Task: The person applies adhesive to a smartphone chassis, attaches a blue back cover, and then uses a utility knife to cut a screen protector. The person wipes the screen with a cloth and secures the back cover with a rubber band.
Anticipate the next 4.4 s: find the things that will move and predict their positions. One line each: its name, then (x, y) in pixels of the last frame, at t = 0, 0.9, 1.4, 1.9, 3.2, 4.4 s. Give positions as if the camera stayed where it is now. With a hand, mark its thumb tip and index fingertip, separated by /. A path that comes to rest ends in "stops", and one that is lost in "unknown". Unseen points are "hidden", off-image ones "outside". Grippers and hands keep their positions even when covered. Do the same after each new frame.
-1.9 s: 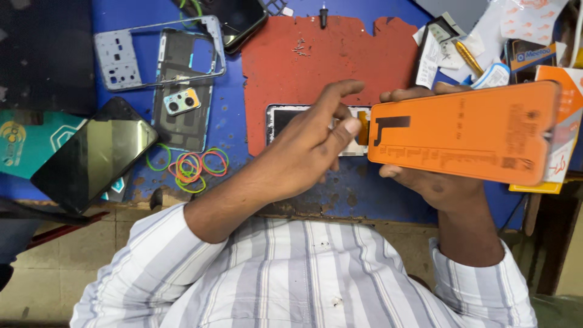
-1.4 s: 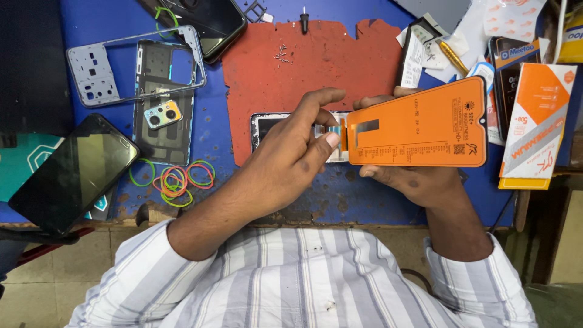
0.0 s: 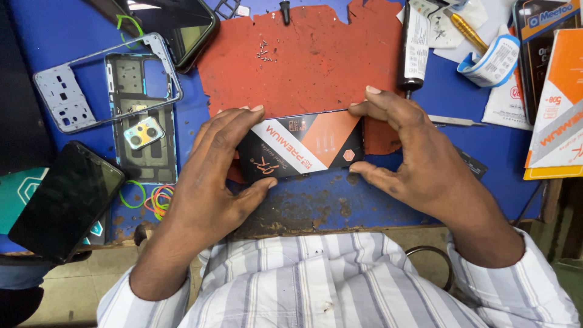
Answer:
blue smartphone: (301, 148) (303, 140) (299, 141) (311, 152) (263, 142) (299, 183)
replacement phone screen with printed film: (301, 145) (304, 139) (301, 140) (313, 159) (263, 144) (303, 185)
left hand: (273, 184)/(257, 109) (264, 151)/(221, 80) (266, 153)/(232, 74) (268, 171)/(263, 109) (281, 161)/(271, 128) (305, 164)/(315, 143)
right hand: (352, 173)/(372, 93) (352, 155)/(347, 132) (347, 154)/(347, 123) (347, 157)/(347, 135) outside (310, 176)/(286, 156)

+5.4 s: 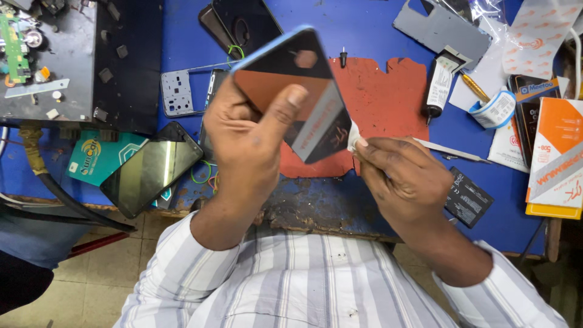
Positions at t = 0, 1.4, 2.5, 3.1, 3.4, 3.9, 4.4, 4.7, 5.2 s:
blue smartphone: (296, 96) (328, 175) (348, 144) (354, 150) (357, 153) (362, 145) (345, 164) (344, 167) (324, 150)
replacement phone screen with printed film: (296, 97) hidden hidden hidden hidden (362, 148) (344, 166) (343, 168) (324, 151)
small white cloth: (354, 138) (335, 143) (441, 155) (368, 135) (404, 130) (456, 124) (440, 138) (417, 135) (362, 149)
left hand: (293, 91)/(286, 75) (316, 194)/(311, 170) (348, 154)/(337, 152) (348, 159)/(350, 163) (352, 166)/(344, 164) (365, 160)/(369, 150) (356, 157)/(358, 137) (356, 159)/(356, 141) (332, 145)/(333, 128)
right hand: (360, 153)/(365, 149) (345, 188)/(344, 161) (461, 121)/(466, 130) (357, 150)/(354, 140) (440, 102)/(438, 98) (474, 130)/(484, 114) (458, 119)/(464, 108) (390, 130)/(399, 117) (369, 141)/(373, 138)

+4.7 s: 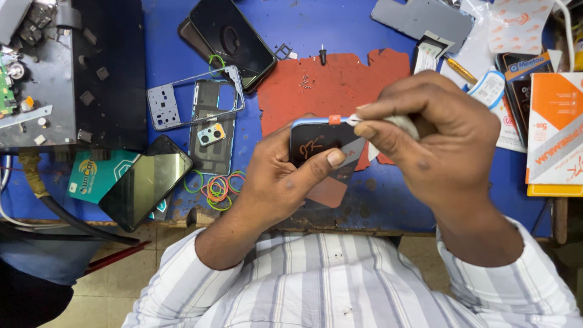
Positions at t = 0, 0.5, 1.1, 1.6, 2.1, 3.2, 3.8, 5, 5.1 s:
blue smartphone: (326, 164) (305, 149) (249, 108) (247, 113) (272, 118) (259, 174) (272, 164) (272, 177) (274, 177)
replacement phone screen with printed film: (326, 166) (305, 150) (247, 109) (247, 113) (272, 118) (259, 174) (272, 164) (272, 177) (274, 177)
small white cloth: (396, 126) (345, 145) (343, 186) (371, 99) stops
left hand: (337, 156)/(337, 138) (312, 143)/(313, 126) (218, 92)/(222, 73) (215, 98)/(202, 60) (262, 119)/(237, 73) (245, 162)/(237, 142) (264, 148)/(255, 120) (263, 162)/(256, 127) (265, 161)/(259, 128)
right hand: (365, 124)/(373, 109) (349, 136)/(353, 133) (336, 177)/(334, 168) (376, 115)/(380, 107) (316, 160)/(310, 142) (302, 203)/(292, 157) (303, 196)/(310, 134) (303, 210)/(310, 155) (304, 210)/(311, 155)

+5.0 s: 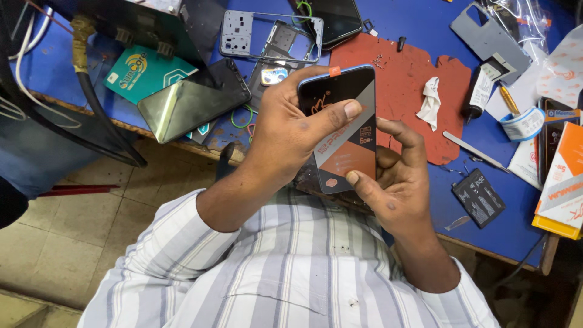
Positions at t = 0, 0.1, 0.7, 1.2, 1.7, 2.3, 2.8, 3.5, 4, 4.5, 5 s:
blue smartphone: (341, 130) (342, 130) (345, 128) (348, 127) (350, 127) (353, 125) (354, 126) (153, 98) (213, 126) (338, 144) (360, 83)
replacement phone screen with printed film: (341, 130) (342, 130) (345, 128) (348, 127) (350, 127) (353, 125) (354, 126) (153, 98) (213, 127) (338, 146) (360, 85)
pink rubber band: hidden hidden hidden hidden hidden hidden hidden (283, 131) (295, 114) (411, 115) (361, 148)
green rubber band: hidden hidden hidden hidden hidden hidden hidden (284, 132) (292, 118) hidden hidden
left hand: (354, 106)/(347, 76) (355, 107)/(349, 79) (358, 104)/(352, 80) (362, 104)/(355, 77) (365, 104)/(355, 77) (368, 104)/(361, 77) (370, 110)/(374, 76) (165, 85)/(153, 55) (226, 115)/(222, 76) (357, 139)/(368, 111) (376, 78)/(364, 48)
right hand: (353, 173)/(380, 122) (352, 174)/(381, 123) (355, 170)/(383, 121) (357, 169)/(385, 125) (359, 168)/(389, 126) (361, 168)/(391, 125) (357, 165)/(389, 124) (309, 135)/(309, 125) (310, 117)/(311, 111) (447, 122)/(449, 114) (358, 194)/(355, 172)

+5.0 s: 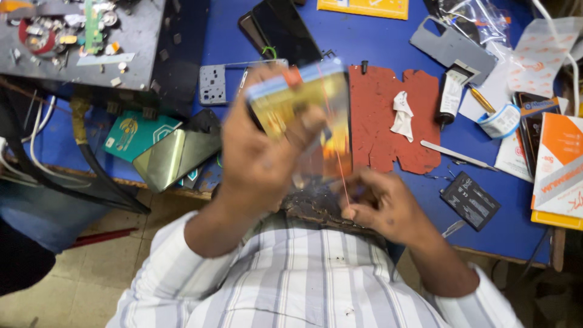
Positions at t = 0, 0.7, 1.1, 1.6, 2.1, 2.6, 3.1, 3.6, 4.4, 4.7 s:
blue smartphone: (305, 123) (391, 125) (380, 163) (373, 177) (342, 126) (365, 131) (361, 131) (353, 131) (320, 136) (151, 137)
replacement phone screen with printed film: (305, 125) (391, 125) (380, 165) (373, 178) (342, 126) hidden hidden hidden hidden hidden
pink rubber band: (341, 169) (442, 151) (404, 186) (398, 163) (375, 151) (352, 139) (350, 139) (343, 140) (308, 143) (139, 154)
left hand: (316, 118)/(304, 92) (377, 101)/(399, 65) (396, 167)/(407, 136) (392, 182)/(404, 148) (358, 109)/(341, 64) (354, 120)/(354, 93) (351, 120)/(353, 102) (315, 113)/(338, 102) (323, 135)/(327, 105) (180, 135)/(178, 113)
right hand: (344, 214)/(340, 192) (450, 181)/(435, 154) (418, 172)/(411, 136) (394, 167)/(396, 146) (338, 188)/(359, 157) (387, 170)/(383, 147) (383, 170)/(376, 150) (379, 169)/(371, 147) (350, 172)/(343, 150) (312, 169)/(311, 154)

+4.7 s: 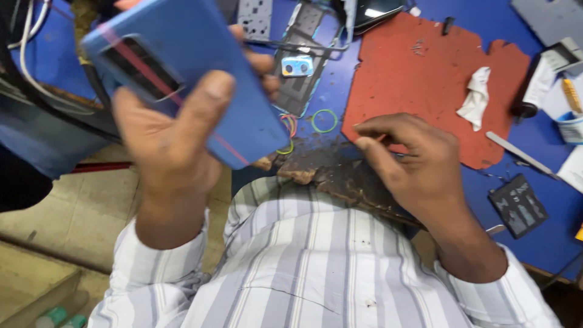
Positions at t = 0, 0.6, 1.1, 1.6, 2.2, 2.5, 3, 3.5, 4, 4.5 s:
blue smartphone: (191, 77) (275, 140) (331, 156) (390, 168) (362, 147) (430, 156) (388, 168) (428, 185) (392, 167) (399, 182)
pink rubber band: (173, 97) (257, 141) (312, 150) (337, 137) (373, 118) (429, 150) (401, 142) (398, 142) (395, 142) (380, 173)
green rubber band: (324, 120) (333, 128) (406, 138) (432, 178) (440, 147) (475, 170) (420, 160) (489, 168) (413, 141) (409, 140)
left hand: (231, 81)/(227, 49) (288, 140)/(302, 102) (344, 159)/(363, 142) (399, 187)/(407, 172) (401, 144)/(407, 145) (440, 181)/(456, 166) (423, 174)/(416, 173) (426, 198)/(457, 175) (430, 161)/(430, 162) (433, 158)/(449, 117)
right hand: (361, 145)/(363, 128) (344, 122)/(353, 118) (437, 144)/(455, 130) (421, 231)/(455, 140) (573, 189)/(539, 217) (521, 167)/(524, 127) (496, 185)/(498, 212) (496, 192)/(484, 148) (483, 162)/(497, 160) (455, 167)/(456, 159)

